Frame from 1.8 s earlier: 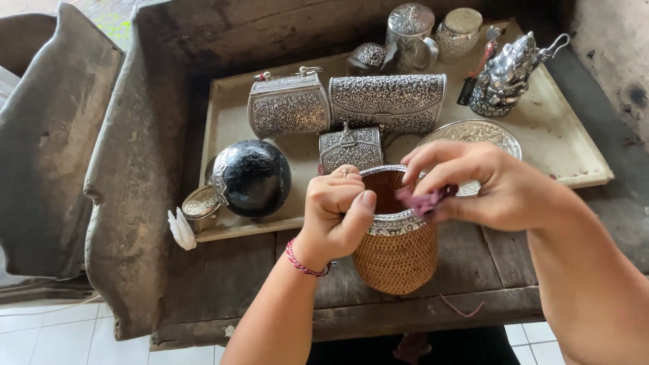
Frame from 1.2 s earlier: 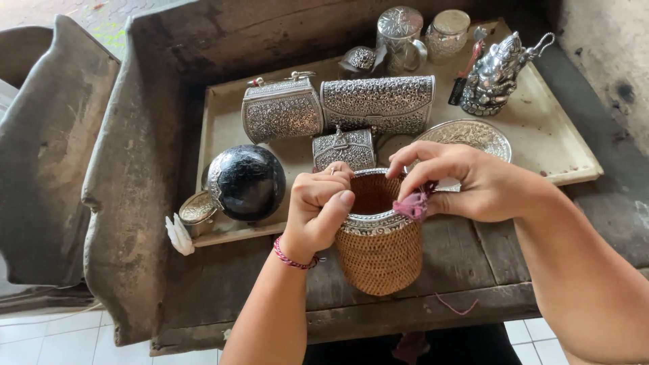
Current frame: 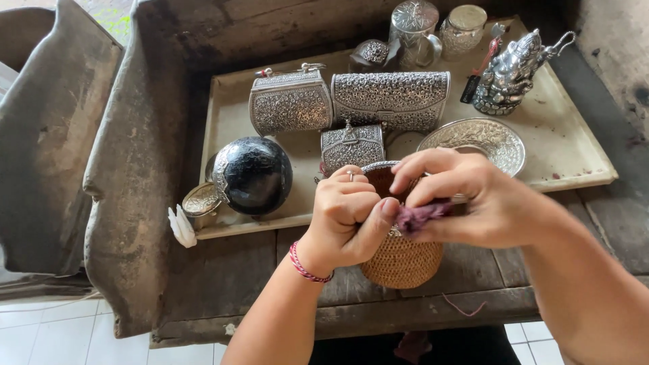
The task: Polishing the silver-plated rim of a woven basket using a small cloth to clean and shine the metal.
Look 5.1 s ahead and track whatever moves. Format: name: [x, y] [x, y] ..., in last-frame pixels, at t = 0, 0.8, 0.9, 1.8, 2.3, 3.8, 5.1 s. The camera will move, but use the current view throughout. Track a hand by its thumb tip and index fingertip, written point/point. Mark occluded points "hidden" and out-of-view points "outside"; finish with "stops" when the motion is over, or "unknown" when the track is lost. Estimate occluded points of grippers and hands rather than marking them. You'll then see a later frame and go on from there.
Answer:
woven basket with silver rim: [398, 229] [394, 230] [394, 231] [386, 227] [379, 228] stops
small purple polishing cloth: [420, 215] [417, 213] [412, 221] [421, 194] [411, 198] [402, 194] [420, 189]
left hand: [392, 202]/[358, 227] [380, 195]/[347, 221] [383, 196]/[350, 222] [361, 184]/[363, 203] [385, 189]/[355, 224] [394, 200]/[351, 222] [381, 202]/[352, 222]
right hand: [412, 239]/[409, 223] [414, 234]/[408, 215] [397, 246]/[407, 225] [424, 206]/[413, 197] [403, 218]/[399, 210] [399, 223]/[395, 203] [422, 205]/[408, 187]

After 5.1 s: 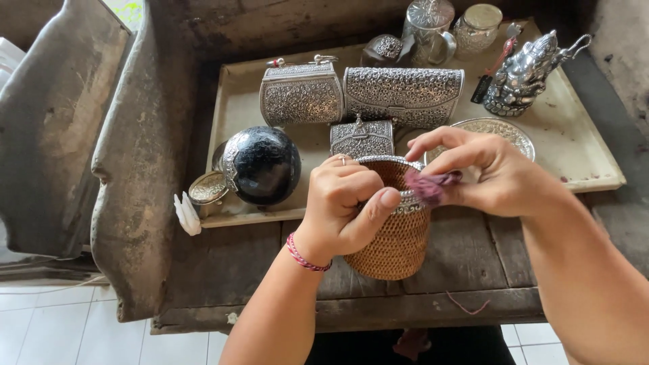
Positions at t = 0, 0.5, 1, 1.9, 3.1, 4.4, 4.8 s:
woven basket with silver rim: [388, 221] [394, 222] [410, 221] [405, 217] [401, 221] stops
small purple polishing cloth: [429, 186] [435, 196] [419, 206] [405, 183] [415, 199] [410, 189] [430, 201]
left hand: [395, 194]/[361, 214] [390, 204]/[366, 214] [388, 186]/[362, 215] [397, 190]/[358, 215] [399, 184]/[363, 216] [388, 182]/[354, 211] [396, 192]/[359, 218]
right hand: [430, 202]/[416, 183] [437, 201]/[415, 194] [430, 222]/[411, 205] [420, 202]/[412, 184] [417, 202]/[404, 190] [420, 209]/[417, 187] [441, 216]/[438, 198]

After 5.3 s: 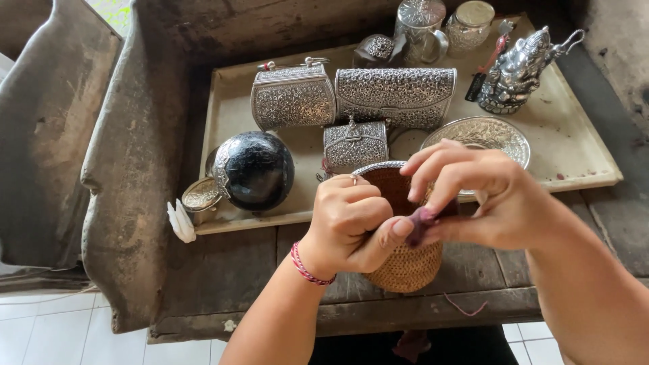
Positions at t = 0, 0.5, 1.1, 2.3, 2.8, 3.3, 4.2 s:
small purple polishing cloth: [424, 222] [424, 218] [433, 207] [431, 187] [426, 224] [421, 227] [434, 199]
left hand: [405, 219]/[372, 235] [401, 217]/[365, 232] [395, 211]/[357, 228] [380, 192]/[360, 213] [405, 204]/[377, 231] [401, 200]/[370, 228] [382, 194]/[356, 217]
right hand: [423, 245]/[428, 220] [425, 236]/[421, 215] [435, 215]/[416, 205] [432, 195]/[422, 193] [400, 245]/[406, 220] [408, 249]/[411, 217] [437, 208]/[416, 194]

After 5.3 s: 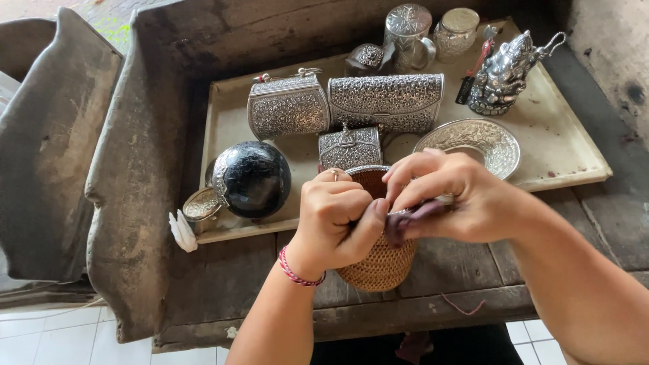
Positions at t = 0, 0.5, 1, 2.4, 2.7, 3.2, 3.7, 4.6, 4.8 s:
woven basket with silver rim: [375, 231] [373, 231] [384, 227] [375, 228] [378, 227] [381, 230] [378, 229] [382, 224] [390, 225]
small purple polishing cloth: [409, 220] [403, 225] [424, 203] [403, 200] [400, 195] [421, 185] [403, 213] [425, 188] [405, 209]
left hand: [382, 198]/[345, 229] [379, 198]/[343, 227] [367, 189]/[363, 206] [361, 183]/[334, 214] [365, 184]/[336, 217] [372, 191]/[343, 221] [370, 190]/[345, 220] [367, 191]/[340, 220] [375, 197]/[349, 223]
right hand: [401, 235]/[394, 219] [400, 244]/[384, 220] [426, 212]/[412, 197] [413, 230]/[385, 190] [404, 219]/[404, 194] [412, 208]/[409, 185] [391, 231]/[388, 201] [421, 201]/[405, 191] [403, 231]/[410, 215]

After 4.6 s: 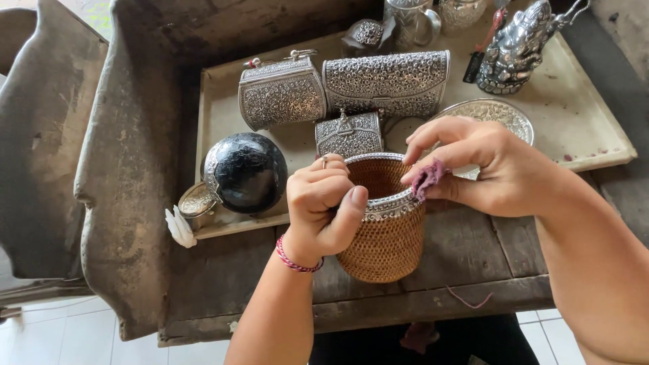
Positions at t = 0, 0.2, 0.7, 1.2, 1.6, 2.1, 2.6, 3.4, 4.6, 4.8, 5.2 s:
woven basket with silver rim: [379, 220] [388, 221] [396, 219] [388, 220] [387, 222] [383, 222] [387, 224] [387, 228] [384, 227] [383, 228] [377, 226]
small purple polishing cloth: [427, 178] [405, 202] [414, 193] [425, 186] [420, 182] [427, 179] [424, 189] [408, 205] [425, 207] [417, 210] [433, 185]
left hand: [362, 185]/[335, 216] [371, 192]/[345, 219] [363, 185]/[343, 214] [353, 185]/[339, 212] [375, 188]/[369, 208] [371, 198]/[358, 216] [381, 208]/[365, 216] [389, 219]/[368, 221] [380, 195]/[357, 223] [377, 192]/[347, 220] [362, 190]/[345, 215]
right hand: [423, 192]/[405, 182] [403, 226]/[411, 208] [411, 216]/[412, 200] [417, 206]/[408, 195] [415, 202]/[407, 187] [424, 197]/[405, 182] [421, 208]/[408, 196] [402, 226]/[407, 215] [420, 221]/[406, 207] [409, 231]/[404, 212] [428, 197]/[408, 182]

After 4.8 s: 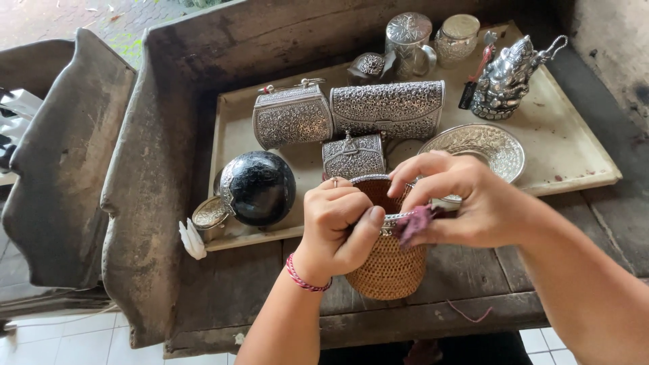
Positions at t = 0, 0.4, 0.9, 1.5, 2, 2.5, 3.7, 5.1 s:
small purple polishing cloth: [416, 224] [431, 202] [427, 202] [419, 219] [427, 202] [427, 210] [427, 199] [434, 200]
left hand: [379, 206]/[352, 232] [365, 204]/[350, 228] [361, 202]/[345, 224] [391, 220]/[374, 234] [371, 207]/[343, 227] [375, 213]/[348, 232] [359, 212]/[342, 227] [362, 208]/[343, 228]
right hand: [409, 243]/[404, 226] [427, 213]/[408, 199] [423, 214]/[401, 201] [414, 242]/[412, 224] [420, 224]/[401, 205] [425, 228]/[408, 209] [424, 212]/[413, 212] [429, 213]/[411, 203]

